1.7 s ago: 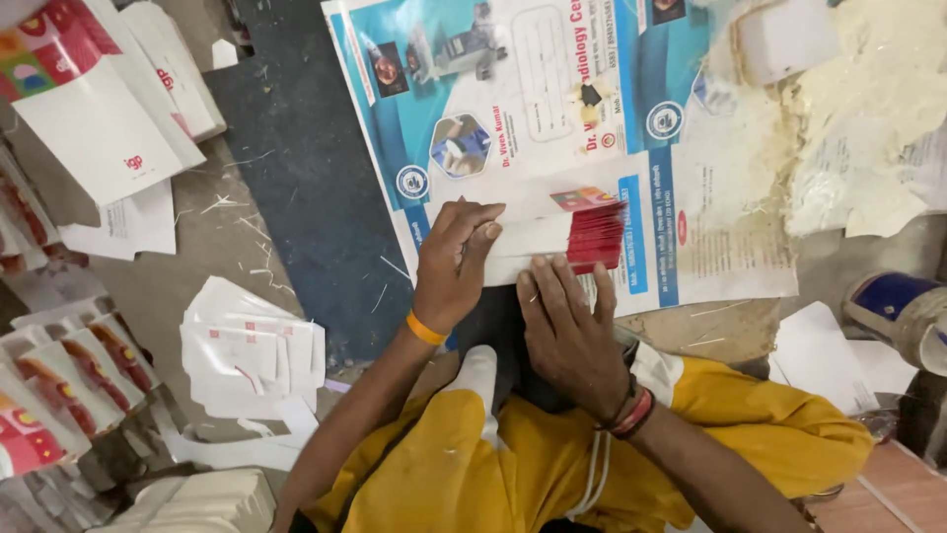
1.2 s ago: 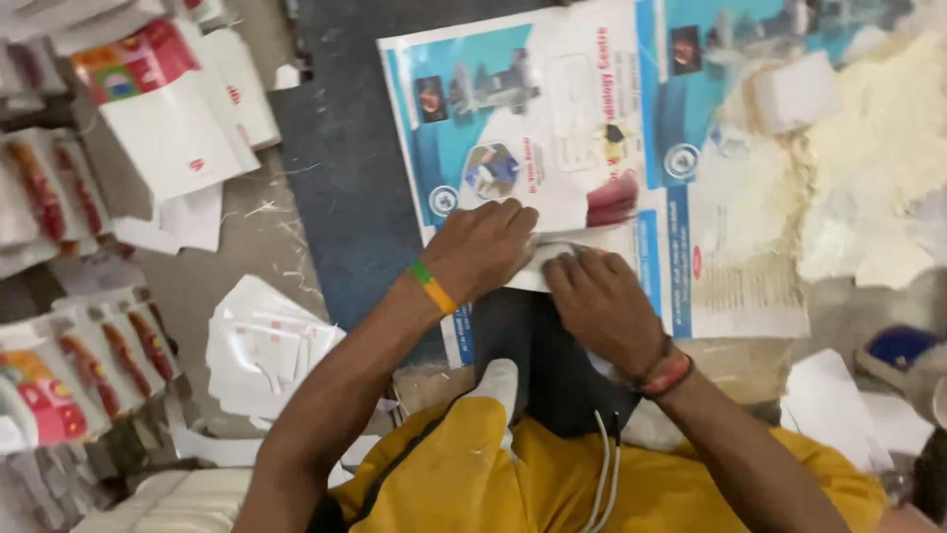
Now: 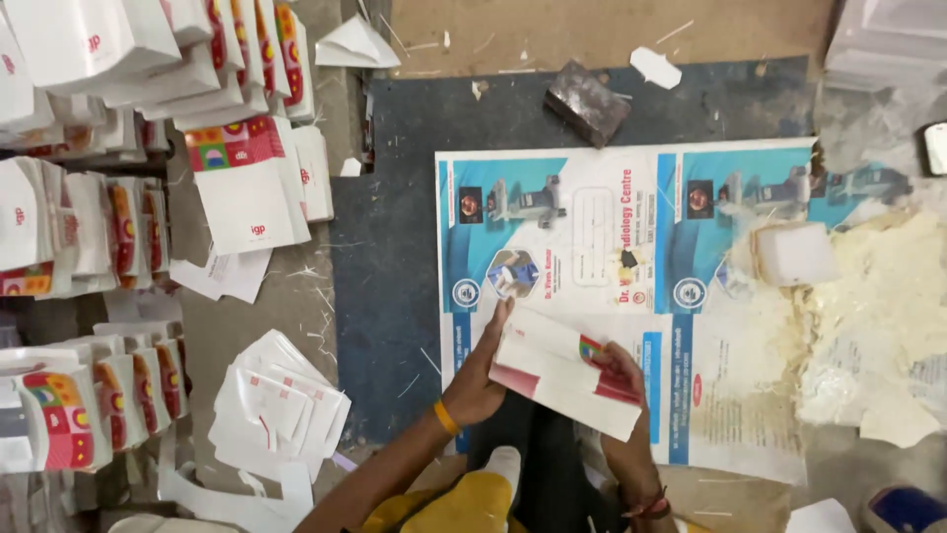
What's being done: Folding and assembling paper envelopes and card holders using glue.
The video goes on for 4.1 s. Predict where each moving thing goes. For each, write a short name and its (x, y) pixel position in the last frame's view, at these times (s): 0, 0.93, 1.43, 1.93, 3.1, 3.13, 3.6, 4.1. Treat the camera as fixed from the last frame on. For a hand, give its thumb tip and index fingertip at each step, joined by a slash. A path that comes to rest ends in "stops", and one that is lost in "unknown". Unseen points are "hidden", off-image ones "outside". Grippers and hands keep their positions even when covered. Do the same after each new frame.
stack of white envelopes with colourful flaps: (567, 370) (257, 208) (240, 135) hidden hidden hidden hidden hidden
left hand: (511, 377)/(503, 307) (248, 268)/(222, 248) (199, 196)/(184, 188) unknown
right hand: (590, 395)/(617, 352) (379, 273)/(387, 235) (330, 189)/(331, 158) (728, 334)/(741, 321) outside outside outside outside

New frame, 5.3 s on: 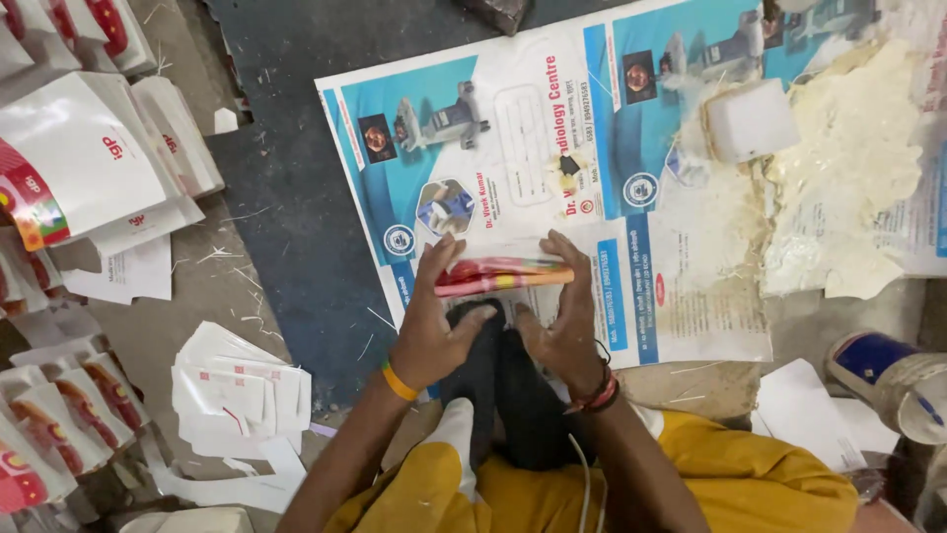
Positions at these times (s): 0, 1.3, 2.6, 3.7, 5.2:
stack of unglued envelopes with colourful flaps: (503, 277) (483, 253) (439, 213) (451, 245) (407, 232)
dark rectangular weight block: (496, 12) hidden hidden (461, 44) outside
left hand: (480, 302)/(451, 241) (449, 288)/(443, 284) (538, 300)/(522, 193) (576, 317)/(546, 234) (530, 284)/(503, 205)
right hand: (526, 305)/(554, 240) (533, 283)/(541, 254) (618, 157)/(621, 162) (475, 30)/outside (514, 194)/(534, 163)

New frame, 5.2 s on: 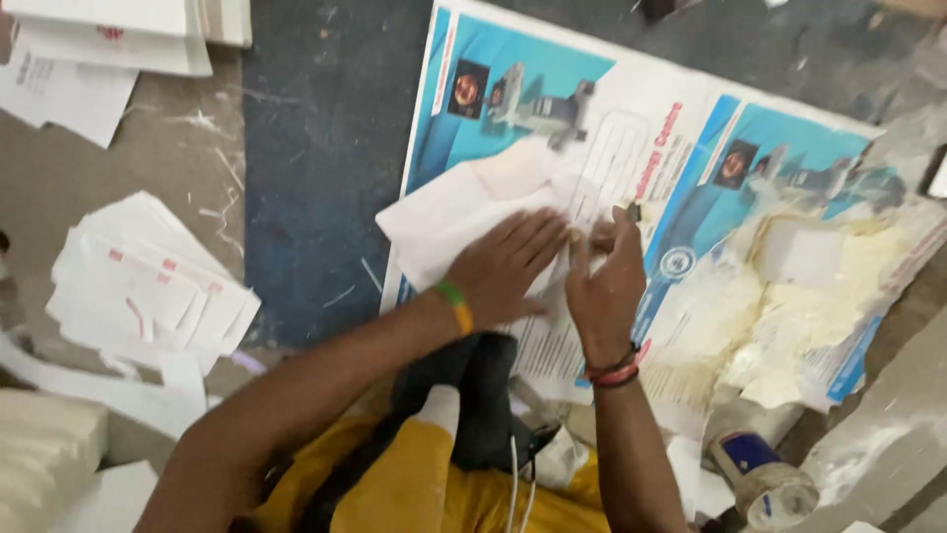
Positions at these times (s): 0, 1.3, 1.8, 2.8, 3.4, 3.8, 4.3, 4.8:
stack of unglued envelopes with colourful flaps: (476, 219) (591, 296) (604, 301) (587, 315) (538, 291) (497, 292) (556, 329) (577, 295)
left hand: (552, 314)/(561, 227) (484, 252)/(502, 212) (531, 316)/(589, 282) (522, 321)/(537, 281) (500, 296)/(509, 274) (466, 274)/(475, 259) (526, 340)/(553, 317) (556, 274)/(573, 247)
right hand: (582, 223)/(618, 202) (639, 345)/(646, 308) (592, 305)/(614, 288) (593, 347)/(649, 304) (589, 308)/(608, 290) (555, 325)/(566, 312) (573, 331)/(588, 315) (591, 348)/(603, 323)

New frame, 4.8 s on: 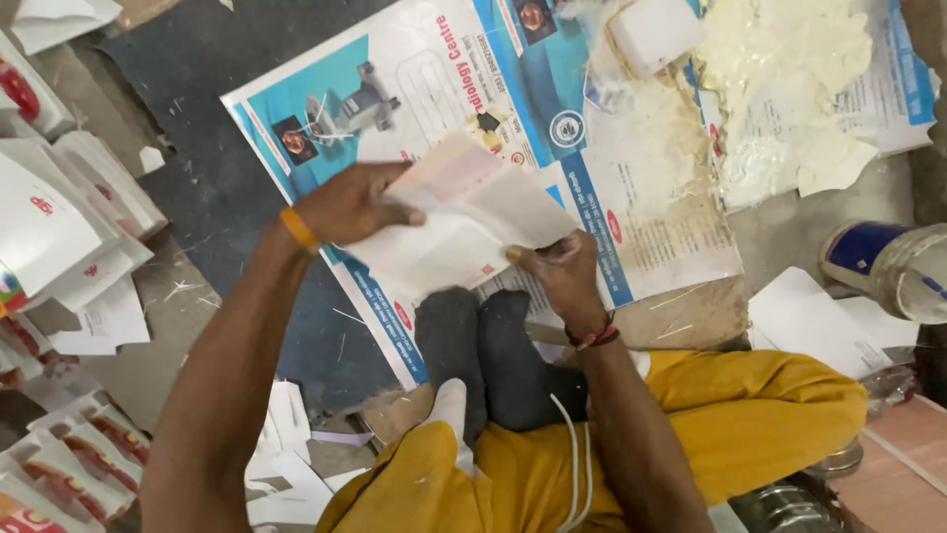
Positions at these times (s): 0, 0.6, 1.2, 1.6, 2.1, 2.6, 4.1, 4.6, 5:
stack of unglued envelopes with colourful flaps: (462, 219) (477, 186) (469, 181) (473, 182) (509, 186) (511, 178) (501, 179) (502, 177) (496, 173)
white glue applicator block: (653, 33) (653, 33) (653, 33) (653, 33) (653, 33) (653, 33) (831, 22) (847, 105) (816, 215)
left hand: (420, 216)/(430, 184) (533, 271)/(557, 190) (533, 273)/(546, 199) (538, 271)/(554, 199) (548, 266)/(582, 201) (556, 271)/(567, 188) (562, 242)/(581, 174) (571, 234)/(589, 162) (571, 235)/(582, 162)
right hand: (508, 254)/(512, 225) (564, 207)/(580, 217) (568, 183)/(586, 194) (568, 179)/(585, 184) (604, 207)/(625, 239) (623, 206)/(629, 216) (805, 38)/outside (820, 130)/(898, 93) (812, 221)/(846, 192)

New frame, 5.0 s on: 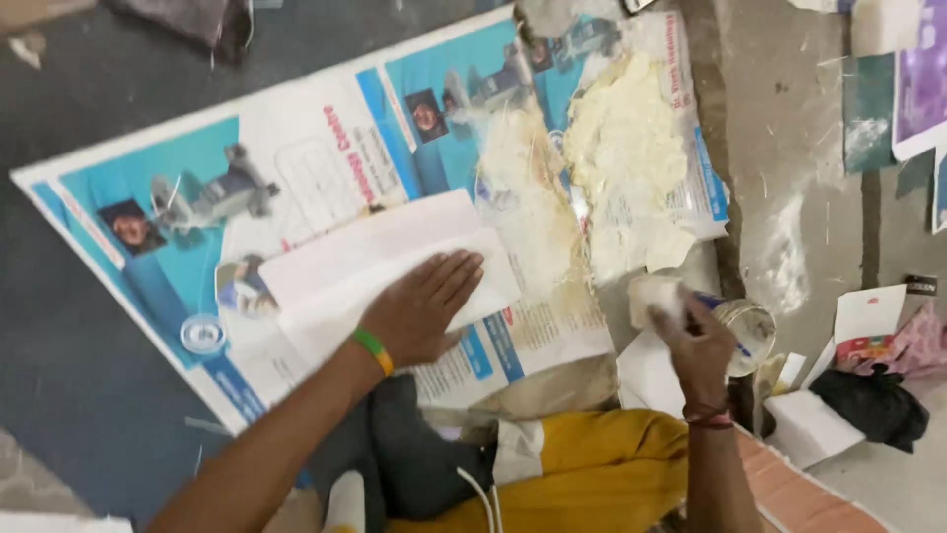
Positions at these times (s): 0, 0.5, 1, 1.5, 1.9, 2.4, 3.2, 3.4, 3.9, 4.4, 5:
white glue applicator block: (657, 303) (613, 274) (601, 311) (510, 282) (471, 286) (433, 318) (440, 295) (462, 327) (489, 324) (493, 309) (490, 306)
left hand: (468, 332)/(474, 263) (468, 339)/(480, 271) (465, 354)/(469, 274) (421, 344)/(386, 257) (406, 347)/(382, 249) (412, 348)/(377, 253) (423, 342)/(369, 246) (427, 343)/(360, 253) (418, 352)/(363, 259) (414, 350)/(357, 255) (403, 360)/(357, 269)
right hand: (654, 307)/(672, 283) (617, 291)/(638, 252) (612, 317)/(611, 301) (483, 278)/(509, 250) (475, 288)/(507, 259) (420, 325)/(430, 290) (434, 311)/(450, 278) (448, 320)/(467, 288) (476, 314)/(495, 282) (485, 303)/(501, 270) (429, 288)/(446, 253)

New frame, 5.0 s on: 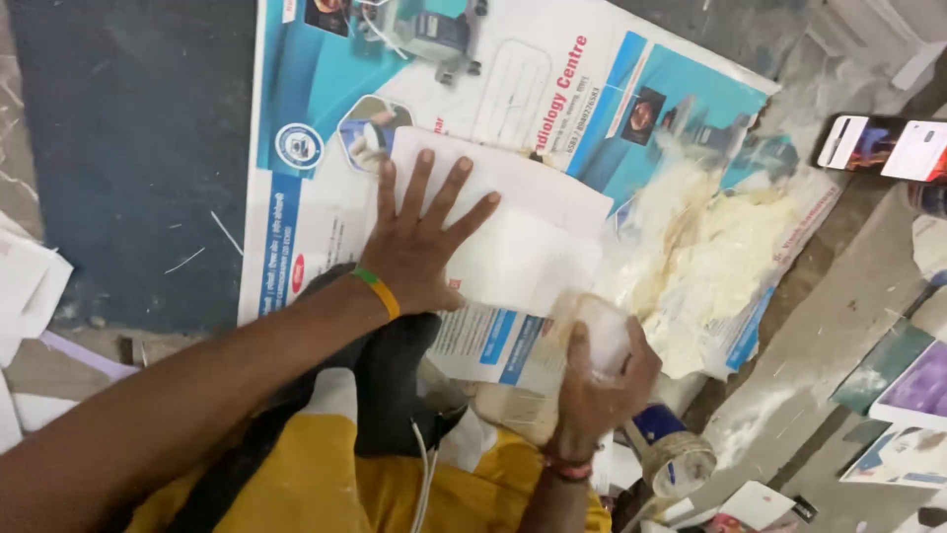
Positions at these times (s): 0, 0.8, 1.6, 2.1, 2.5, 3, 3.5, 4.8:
stack of unglued envelopes with colourful flaps: (496, 222) (494, 213) (497, 223) (502, 219) (539, 254) stops
white glue applicator block: (595, 330) (626, 326) (572, 327) (697, 399) (672, 359) stops
single white envelope with red print: hidden hidden hidden hidden (472, 232) (499, 230) (469, 238) outside
left hand: (456, 304)/(494, 196) (456, 298)/(489, 186) (457, 305)/(496, 193) (457, 311)/(504, 179) (509, 195)/(525, 180) (519, 198)/(543, 184) (494, 215)/(509, 206) (502, 283)/(539, 269)
right hand: (546, 268)/(595, 254) (579, 291)/(628, 290) (561, 322)/(601, 314) (682, 392)/(738, 416) (601, 380)/(615, 376) (433, 317)/(457, 288) (431, 318)/(454, 289) (540, 315)/(557, 308)

